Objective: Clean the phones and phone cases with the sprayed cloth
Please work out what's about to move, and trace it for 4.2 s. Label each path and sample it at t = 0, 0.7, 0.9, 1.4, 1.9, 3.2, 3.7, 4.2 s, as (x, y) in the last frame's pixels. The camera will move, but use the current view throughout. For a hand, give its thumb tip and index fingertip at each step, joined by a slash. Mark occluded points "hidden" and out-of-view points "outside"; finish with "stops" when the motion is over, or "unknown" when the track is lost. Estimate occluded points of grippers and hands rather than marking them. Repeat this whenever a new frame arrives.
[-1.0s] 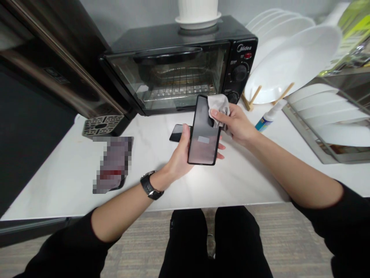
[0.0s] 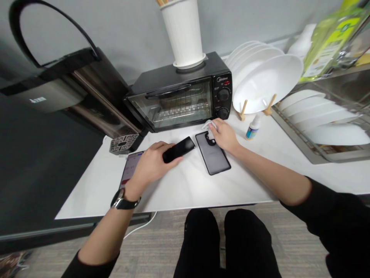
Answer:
light grey cleaning cloth: (210, 127) (200, 124) (186, 133) (192, 126) (187, 140) (195, 125) (182, 139) (177, 148)
grey phone with barcode sticker: (179, 150) (199, 147) (196, 153) (190, 144) (184, 138) (188, 140) (187, 139) (185, 138)
left hand: (183, 157)/(178, 146) (190, 134)/(211, 137) (189, 135)/(205, 133) (185, 131)/(204, 129) (175, 129)/(195, 125) (180, 128)/(195, 126) unknown
right hand: (209, 122)/(208, 128) (203, 128)/(199, 122) (194, 148)/(184, 131) (196, 144)/(189, 124) (193, 151)/(181, 140) (201, 139)/(189, 126) (196, 150)/(178, 144) (192, 162)/(173, 156)

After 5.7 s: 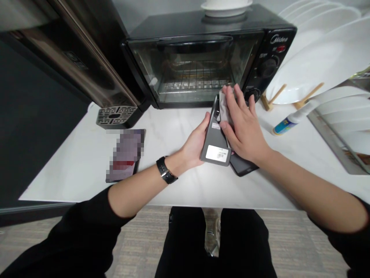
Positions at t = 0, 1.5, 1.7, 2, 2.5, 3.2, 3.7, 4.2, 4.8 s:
light grey cleaning cloth: (224, 109) (211, 119) (218, 110) (203, 131) (202, 130) (215, 115) (216, 115) (201, 133) (207, 118)
grey phone with barcode sticker: (218, 134) hidden (218, 138) (204, 119) (208, 123) (217, 135) (209, 127) (207, 124) (202, 122)
right hand: (221, 124)/(225, 87) (216, 133)/(202, 121) (220, 126)/(210, 104) (212, 144)/(196, 136) (209, 148)/(190, 133) (218, 131)/(209, 106) (216, 133)/(210, 106) (205, 150)/(193, 123) (209, 143)/(198, 117)

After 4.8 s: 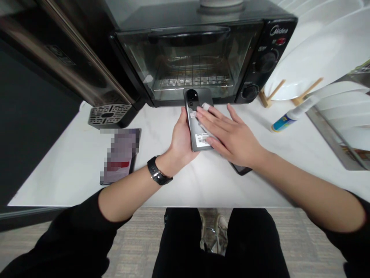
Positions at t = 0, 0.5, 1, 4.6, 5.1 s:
light grey cleaning cloth: (204, 116) (200, 133) (202, 134) (204, 120) (203, 135)
grey phone with barcode sticker: (199, 120) (203, 117) (207, 122) (205, 125) (206, 125)
left hand: (186, 106)/(208, 103) (188, 105)/(214, 104) (194, 109)/(213, 112) (191, 110)/(216, 112) (193, 110)/(216, 117)
right hand: (206, 142)/(194, 115) (204, 151)/(186, 128) (211, 148)/(191, 128) (211, 139)/(201, 134) (208, 149)/(194, 140)

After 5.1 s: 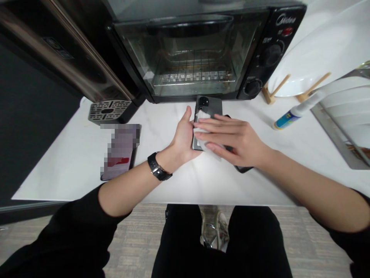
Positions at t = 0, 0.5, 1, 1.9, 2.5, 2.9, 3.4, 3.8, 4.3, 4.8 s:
light grey cleaning cloth: (204, 131) (208, 135) (212, 131) (209, 125) (205, 139) (216, 115) (216, 115) (203, 142) (199, 123) (202, 145)
grey phone with barcode sticker: (207, 122) (206, 122) (206, 121) (211, 126) (209, 121) (215, 134) (214, 131) (209, 123) stops
right hand: (209, 146)/(194, 137) (205, 150)/(193, 132) (213, 131)/(204, 120) (206, 144)/(196, 107) (205, 159)/(189, 124) (212, 135)/(209, 95) (210, 138)/(212, 93) (206, 167)/(187, 127) (207, 158)/(193, 116) (210, 156)/(193, 141)

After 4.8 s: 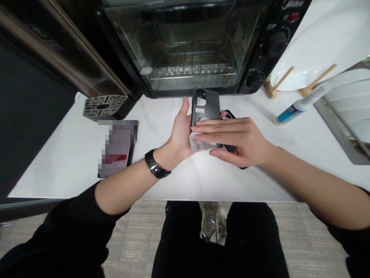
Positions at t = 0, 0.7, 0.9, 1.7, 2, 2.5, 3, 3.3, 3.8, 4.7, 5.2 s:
light grey cleaning cloth: (200, 141) (206, 98) (193, 117) (206, 105) (201, 126) (201, 115) (210, 105) (218, 92) (204, 109) (217, 95) (195, 135)
grey phone with barcode sticker: (206, 117) (211, 124) (209, 119) (209, 121) (208, 118) (208, 120) (212, 127) (212, 127) (208, 121) (212, 124) (203, 118)
left hand: (189, 97)/(220, 99) (195, 98)/(221, 98) (192, 99)/(217, 99) (196, 97)/(219, 95) (192, 96)/(219, 96) (193, 97)/(215, 94) (201, 99)/(219, 96) (198, 99)/(217, 99) (194, 98)/(214, 94) (197, 97)/(217, 94) (189, 97)/(213, 98)
right hand: (209, 152)/(191, 137) (208, 132)/(204, 94) (204, 154)/(187, 119) (210, 130)/(197, 102) (207, 146)/(188, 126) (216, 129)/(196, 110) (219, 116)/(207, 92) (217, 117)/(215, 89) (213, 127)/(200, 99) (217, 118)/(212, 85) (214, 145)/(186, 131)

